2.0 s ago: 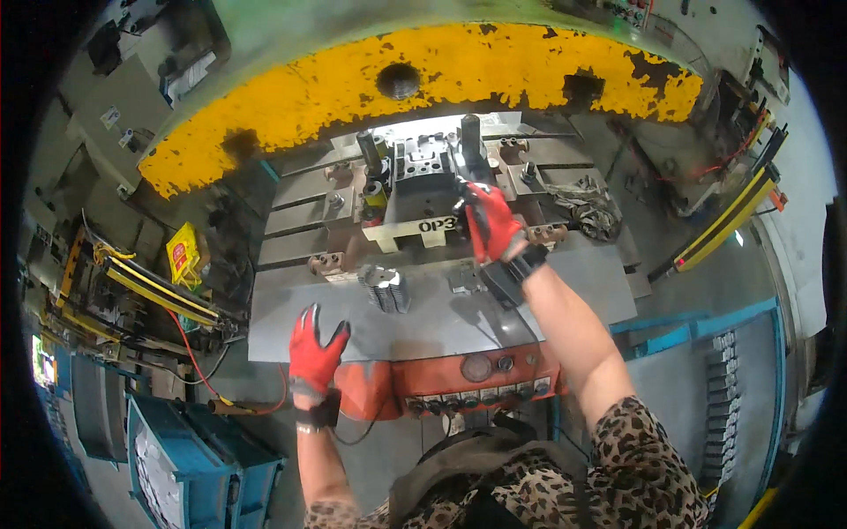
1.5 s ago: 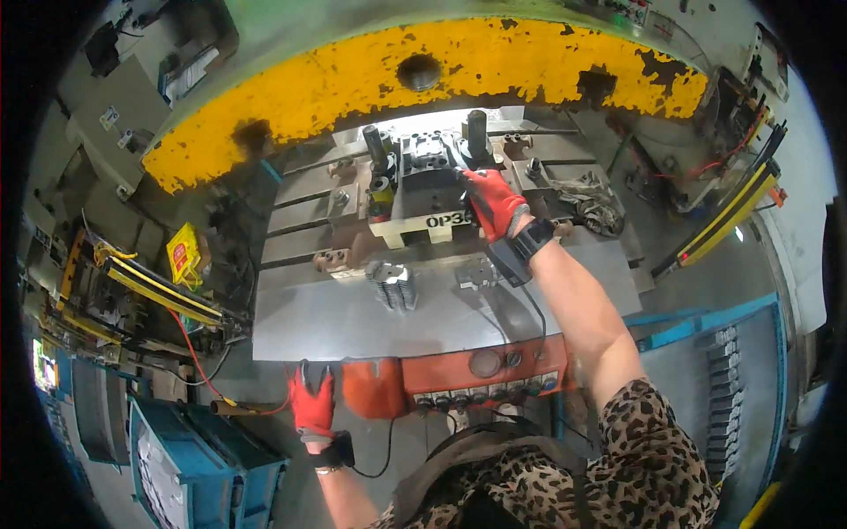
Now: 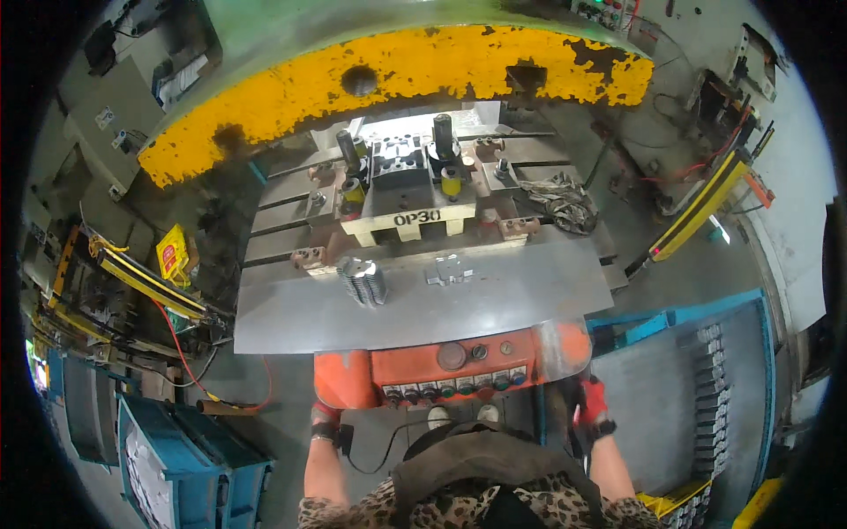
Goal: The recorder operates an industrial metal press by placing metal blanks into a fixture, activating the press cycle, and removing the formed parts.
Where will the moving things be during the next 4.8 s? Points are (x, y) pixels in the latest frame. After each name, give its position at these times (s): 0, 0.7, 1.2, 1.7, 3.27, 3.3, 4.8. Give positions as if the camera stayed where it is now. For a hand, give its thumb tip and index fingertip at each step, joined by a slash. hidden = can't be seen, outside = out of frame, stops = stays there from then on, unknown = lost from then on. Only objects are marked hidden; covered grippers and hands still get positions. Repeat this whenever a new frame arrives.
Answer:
red-handled metal pliers: (580, 403) hidden hidden (604, 376) (534, 320) (530, 321) (457, 223)
stamped metal blank: (398, 153) (398, 153) (398, 153) (398, 153) (378, 202) (377, 219) (363, 271)
stamped metal blank: (449, 271) (449, 271) (449, 271) (449, 271) (449, 271) (449, 271) (417, 176)
left hand: (351, 397)/(347, 383) (345, 388)/(346, 372) (331, 383)/(325, 378) (390, 176)/(367, 165) (386, 194)/(367, 184) (385, 215)/(366, 203) (345, 318)/(327, 300)
right hand: (576, 389)/(583, 376) (566, 354)/(571, 343) (562, 376)/(565, 361) (591, 395)/(594, 392) (525, 359)/(535, 335) (523, 358)/(532, 335) (458, 230)/(456, 238)

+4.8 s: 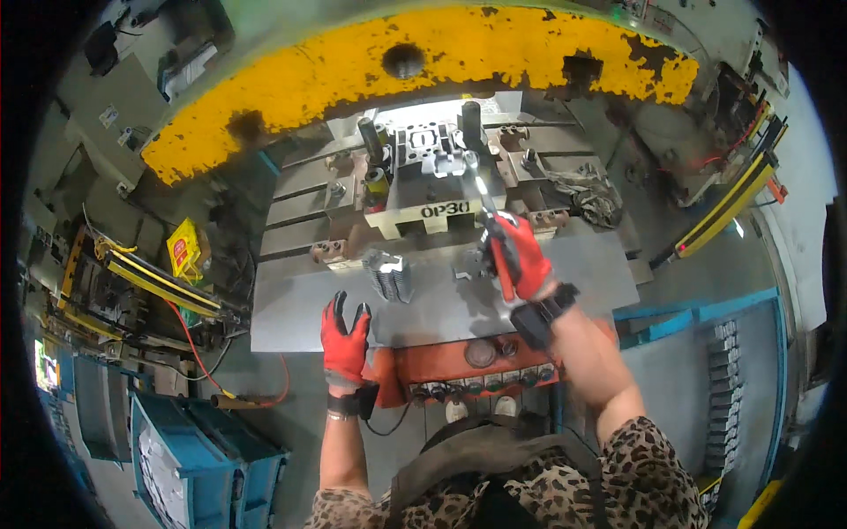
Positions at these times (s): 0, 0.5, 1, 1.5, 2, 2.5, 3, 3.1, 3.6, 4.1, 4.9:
red-handled metal pliers: (490, 216) (445, 171) (464, 183) (603, 381) hidden hidden hidden hidden (626, 386) (423, 242) (399, 270)
stamped metal blank: (447, 164) (407, 146) (425, 144) stops
left hand: (364, 317)/(344, 297) (337, 342)/(317, 327) (313, 352)/(295, 338) (357, 405)/(355, 393) (364, 395)/(364, 382) (368, 395)/(366, 380) (318, 333)/(304, 328) (342, 292)/(327, 287) (381, 265)/(382, 262) (379, 267)/(383, 273) (382, 291)/(390, 286)
right hand: (492, 222)/(488, 231) (440, 162)/(445, 172) (463, 211)/(478, 206) (604, 379)/(601, 378) (583, 354)/(584, 343) (586, 348)/(587, 337) (591, 357)/(592, 345) (589, 362)/(590, 354) (615, 400)/(621, 393) (431, 271)/(424, 258) (400, 286)/(392, 278)

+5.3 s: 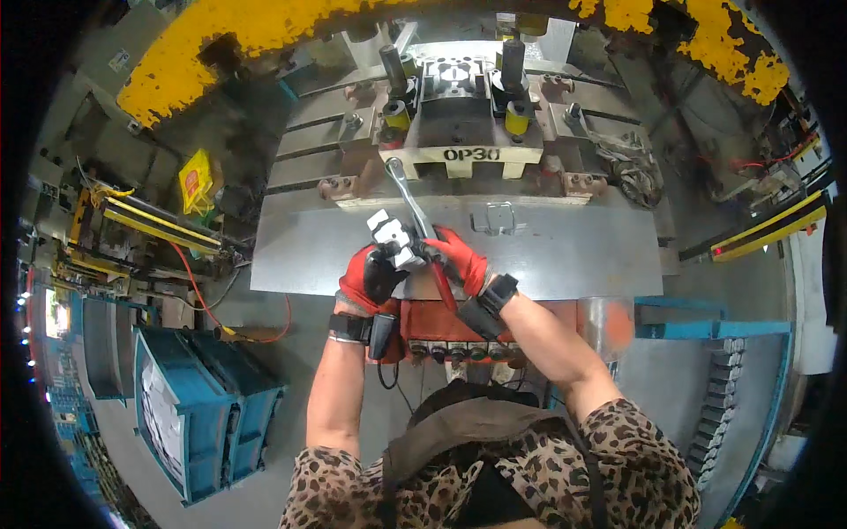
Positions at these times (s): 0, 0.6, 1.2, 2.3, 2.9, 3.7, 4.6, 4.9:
red-handled metal pliers: (421, 221) (433, 217) (541, 254) (619, 307) (577, 306) (540, 239) (476, 93) (527, 175)
stamped metal blank: (454, 75) (454, 75) (454, 75) (410, 182) (393, 238) stops
stamped metal blank: (496, 218) (496, 218) (496, 218) (496, 218) (496, 218) (486, 180) (440, 78) (448, 76)
left hand: (397, 251)/(406, 248) (382, 221)/(378, 207) (371, 206)/(348, 186) (413, 194)/(411, 147) (404, 254)/(380, 203) (324, 306)/(296, 276) (334, 339)/(332, 333) (340, 341)/(343, 335)
right hand: (415, 235)/(408, 226) (426, 240)/(428, 231) (537, 299)/(538, 275) (615, 338)/(606, 325) (579, 337)/(572, 324) (534, 253)/(528, 263) (467, 105)/(485, 118) (532, 205)/(537, 198)

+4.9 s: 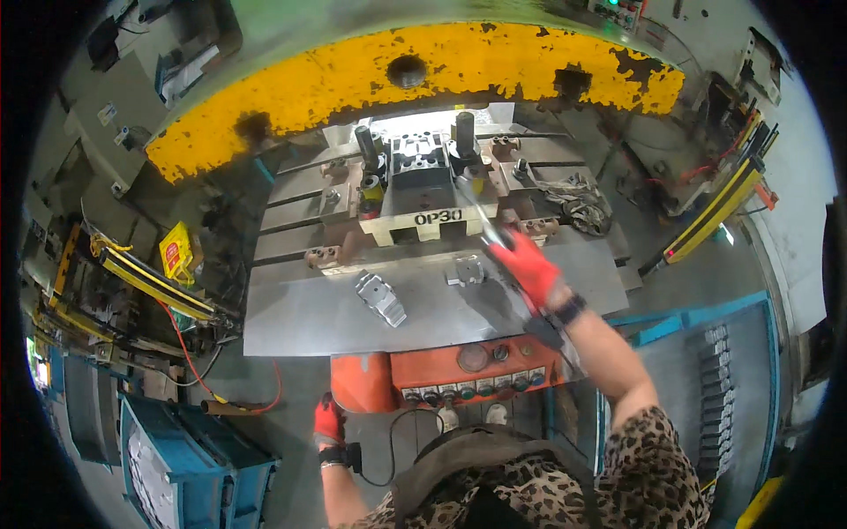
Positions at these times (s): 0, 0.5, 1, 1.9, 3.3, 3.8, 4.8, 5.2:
red-handled metal pliers: (487, 227) (590, 396) (597, 390) (610, 377) (554, 314) (530, 320) (446, 180) (431, 171)
stack of formed metal brackets: (381, 300) (381, 300) (381, 300) (381, 300) (381, 300) (381, 300) (405, 297) (404, 295)
stamped metal blank: (417, 151) (417, 151) (417, 151) (417, 151) (424, 148) (372, 288) (402, 291) (401, 290)
stamped metal blank: (464, 271) (464, 271) (464, 271) (464, 271) (524, 278) (486, 284) (410, 152) (401, 158)
left hand: (336, 401)/(337, 395) (365, 415)/(357, 391) (364, 402)/(355, 383) (305, 373)/(298, 378) (429, 142)/(401, 143) (378, 308)/(353, 261) (395, 291)/(394, 279) (307, 337)/(297, 321)
right hand: (493, 251)/(498, 246) (590, 378)/(588, 375) (575, 358)/(578, 347) (597, 386)/(600, 380) (553, 349)/(552, 339) (535, 352)/(532, 341) (440, 185)/(437, 189) (426, 171)/(429, 183)

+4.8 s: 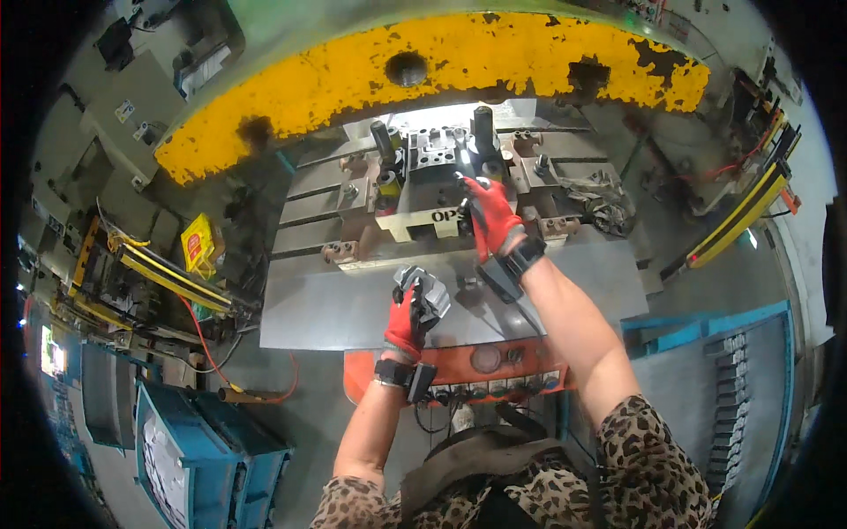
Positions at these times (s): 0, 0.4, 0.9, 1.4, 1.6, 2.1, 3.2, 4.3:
red-handled metal pliers: (468, 176) (455, 166) (460, 162) (621, 354) (622, 398) hidden (609, 409) (608, 419)
left hand: (415, 288)/(415, 274) (324, 329)/(315, 313) (315, 378)/(317, 378) (372, 389)/(372, 379) (375, 387)/(374, 376) (377, 388)/(378, 378) (331, 353)/(324, 354) (466, 129)/(432, 121)
right hand: (462, 180)/(460, 184) (450, 166)/(453, 178) (450, 180)/(472, 183) (608, 376)/(615, 360) (616, 404)/(618, 398) (597, 361)/(598, 351) (613, 395)/(613, 394) (588, 454)/(611, 433)

